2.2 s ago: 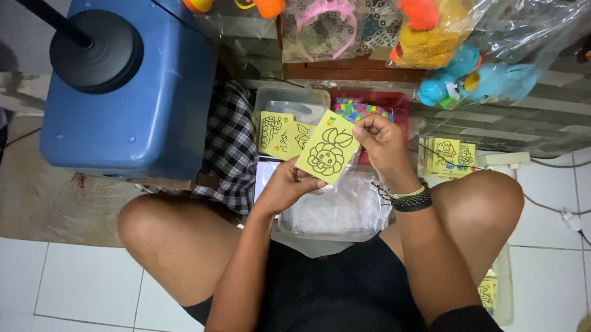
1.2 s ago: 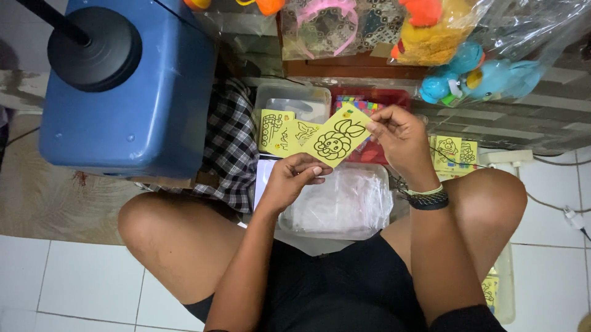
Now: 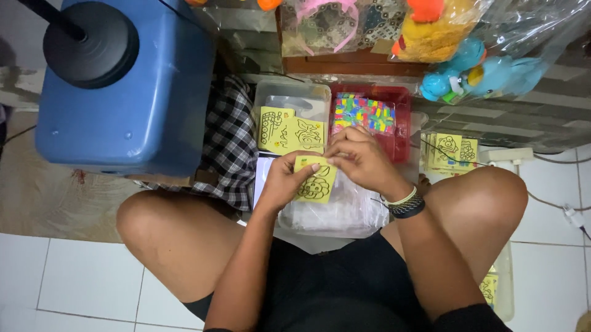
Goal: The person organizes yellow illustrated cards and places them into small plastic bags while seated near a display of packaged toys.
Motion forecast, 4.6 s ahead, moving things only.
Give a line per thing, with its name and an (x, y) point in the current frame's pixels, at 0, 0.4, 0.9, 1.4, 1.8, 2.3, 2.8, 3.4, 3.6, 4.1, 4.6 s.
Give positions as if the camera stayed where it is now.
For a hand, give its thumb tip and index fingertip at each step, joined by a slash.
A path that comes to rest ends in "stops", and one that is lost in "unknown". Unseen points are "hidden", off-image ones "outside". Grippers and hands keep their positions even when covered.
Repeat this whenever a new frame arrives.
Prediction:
yellow card with flower drawing: (314, 179) (316, 181) (308, 156) (307, 158) (307, 157) (312, 159) (311, 157) (315, 161) (318, 164) (332, 171) (330, 172)
small clear plastic bag: (315, 177) (316, 177) (307, 151) (306, 152) (306, 152) (312, 153) (311, 151) (315, 155) (318, 158) (334, 165) (331, 167)
strip of multicolored sand packets: hidden hidden hidden hidden hidden (372, 110) (362, 140) (363, 131) (370, 125) (350, 142) (344, 149)
left hand: (319, 170)/(319, 160) (320, 169)/(318, 154) (305, 159)/(302, 149) (304, 160)/(302, 152) (304, 160)/(301, 152) (307, 162)/(306, 156) (309, 161)/(307, 150) (311, 164)/(310, 155) (316, 166)/(315, 159) (327, 176)/(326, 169) (327, 175)/(326, 170)
right hand: (328, 161)/(325, 158) (326, 163)/(324, 159) (376, 132)/(368, 127) (362, 140)/(364, 131) (364, 142)/(361, 131) (393, 114)/(391, 113) (372, 132)/(369, 123) (370, 131)/(372, 130) (378, 117)/(379, 114) (358, 139)/(357, 135) (344, 155)/(342, 144)

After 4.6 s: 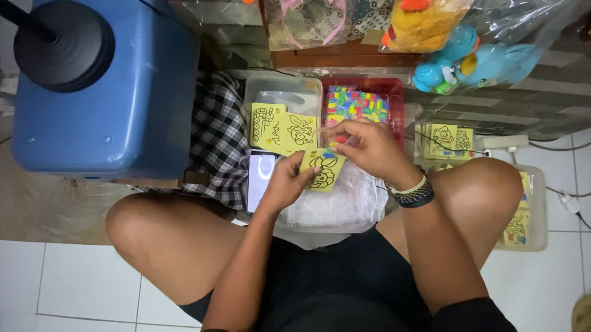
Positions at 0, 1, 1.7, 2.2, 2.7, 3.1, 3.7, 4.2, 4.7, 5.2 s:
yellow card with flower drawing: (321, 170) (309, 157) (296, 151) (293, 151) (305, 158) (318, 164) (312, 169) (306, 161) (308, 161) (299, 162)
small clear plastic bag: (322, 165) (309, 153) (294, 145) (292, 146) (305, 154) (319, 159) (312, 164) (306, 158) (307, 156) (299, 159)
strip of multicolored sand packets: (334, 147) (314, 157) (301, 153) (303, 164) (308, 170) (320, 176) (319, 180) (313, 168) (315, 169) (307, 172)
thin small stick: hidden hidden hidden hidden (354, 115) (333, 137) hidden hidden hidden hidden
left hand: (319, 173)/(318, 168) (306, 160)/(304, 153) (292, 153)/(288, 144) (291, 152)/(289, 146) (300, 160)/(298, 151) (313, 168)/(313, 156) (311, 166)/(309, 155) (306, 162)/(304, 145) (292, 148)/(296, 141) (291, 153)/(291, 135)
right hand: (334, 152)/(332, 141) (328, 132)/(322, 130) (330, 148)/(325, 149) (332, 148)/(327, 145) (363, 109)/(362, 108) (337, 129)/(339, 126) (313, 147)/(313, 146) (315, 139)/(314, 140) (318, 139)/(316, 144) (320, 135)/(333, 95)

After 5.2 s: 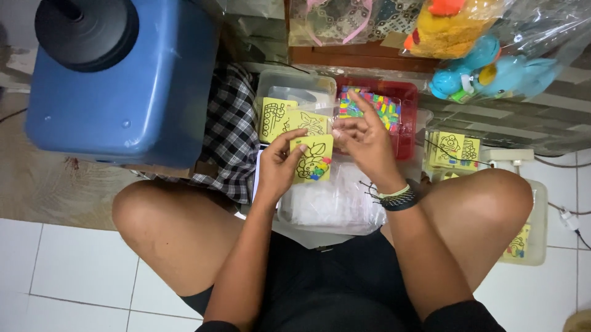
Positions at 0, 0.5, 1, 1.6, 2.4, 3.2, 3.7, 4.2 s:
yellow card with flower drawing: (312, 159) (312, 156) (317, 153) (316, 143) (528, 209) (445, 230) hidden hidden
small clear plastic bag: (312, 155) (312, 156) (317, 153) (316, 143) (528, 209) (445, 230) hidden hidden
strip of multicolored sand packets: (319, 169) (320, 166) (327, 163) (332, 153) (524, 230) hidden hidden hidden
left hand: (305, 149)/(307, 131) (305, 146)/(303, 136) (308, 150)/(304, 148) (295, 146)/(291, 135) (324, 183)/(327, 168) (328, 193)/(326, 181) (313, 192)/(315, 183) (312, 166)/(315, 157)
right hand: (335, 133)/(352, 93) (333, 141)/(329, 132) (334, 133)/(334, 124) (336, 136)/(336, 127) (544, 222)/(545, 221) (456, 238)/(458, 230) (526, 190)/(532, 185) (382, 92)/(375, 84)

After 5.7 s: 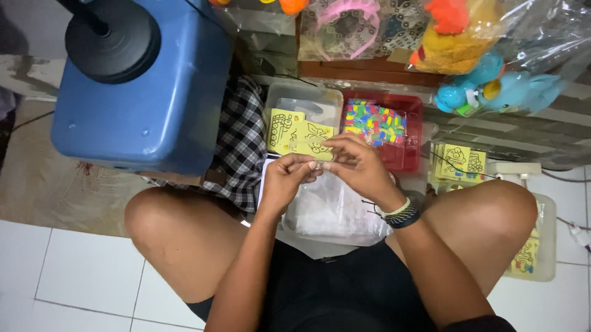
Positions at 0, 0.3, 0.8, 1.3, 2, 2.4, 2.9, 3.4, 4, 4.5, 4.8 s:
small clear plastic bag: (317, 170) (329, 172) (336, 173) (333, 175) (324, 168) (261, 117) (268, 118) (264, 113) (269, 117) (308, 160) (323, 171)
yellow card with fish drawing: (318, 138) (318, 138) (318, 138) (318, 138) (318, 138) (315, 136) (310, 137) (307, 143) (313, 163) (366, 129) (366, 128)
left hand: (313, 165)/(313, 158) (320, 167)/(319, 161) (324, 172)/(323, 163) (325, 173)/(326, 164) (328, 183)/(326, 168) (272, 146)/(271, 139) (276, 147)/(273, 140) (270, 144)/(269, 137) (277, 145)/(276, 138) (312, 163)/(312, 156) (323, 171)/(323, 162)
right hand: (322, 168)/(322, 145) (332, 171)/(333, 152) (336, 174)/(337, 153) (334, 172)/(336, 162) (333, 164)/(328, 162) (310, 163)/(312, 141) (316, 145)/(314, 147) (294, 136)/(304, 120) (316, 175)/(312, 173) (386, 142)/(376, 131) (378, 142)/(380, 126)

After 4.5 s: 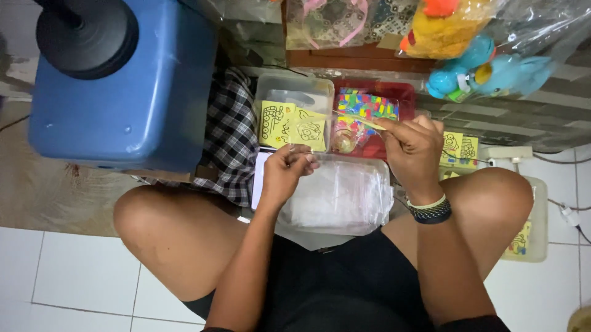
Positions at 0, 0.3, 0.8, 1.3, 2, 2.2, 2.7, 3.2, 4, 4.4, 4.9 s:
small clear plastic bag: (305, 153) (320, 165) (332, 171) (326, 179) (325, 176) (327, 169) (323, 169) (323, 175) (309, 157) stops
yellow card with fish drawing: (362, 121) (365, 119) (366, 118) (349, 140) (338, 155) (330, 163) (323, 173) (322, 178) (310, 163) stops
left hand: (309, 157)/(309, 149) (320, 165)/(319, 156) (331, 174)/(332, 163) (328, 174)/(331, 163) (327, 171)/(326, 160) (323, 171)/(322, 164) (325, 168)/(320, 167) (324, 169)/(322, 164) (310, 163)/(306, 156) stops
right hand: (383, 134)/(373, 122) (375, 133)/(377, 116) (396, 111)/(393, 108) (368, 127)/(365, 124) (349, 142)/(352, 131) (342, 149)/(343, 142) (338, 157)/(334, 151) (334, 167)/(332, 160) (364, 143)/(364, 134) (363, 145)/(364, 143) (362, 144)/(362, 138)

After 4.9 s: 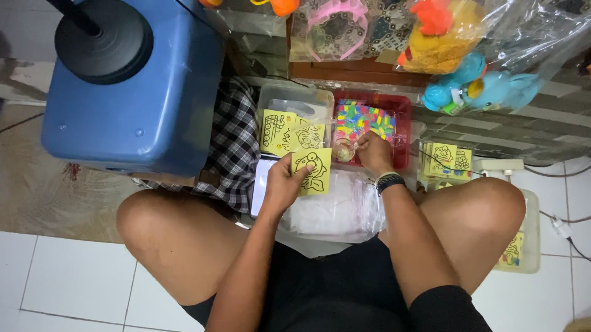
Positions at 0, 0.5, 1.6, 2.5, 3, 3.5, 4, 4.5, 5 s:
small clear plastic bag: (311, 166) (316, 169) (317, 169) (327, 175) (332, 179) (329, 177) stops
yellow card with fish drawing: (311, 172) (315, 175) (316, 174) (326, 180) (331, 184) (328, 182) stops
strip of multicolored sand packets: hidden hidden (357, 137) (360, 141) (345, 159) (333, 166) (334, 166) (333, 167) (332, 193)
left hand: (311, 170)/(307, 161) (317, 172)/(313, 165) (318, 172)/(314, 168) (325, 179)/(323, 169) (330, 182)/(329, 170) (329, 182)/(328, 170) (327, 179)/(326, 167) (329, 180)/(328, 166) (329, 181)/(326, 173)
right hand: (360, 151)/(359, 146) (359, 149)/(355, 145) (354, 150)/(354, 147) (368, 141)/(369, 136) (350, 158)/(346, 153) (339, 161)/(335, 155) (336, 159)/(334, 145) (339, 154)/(335, 152) (336, 154)/(333, 155)

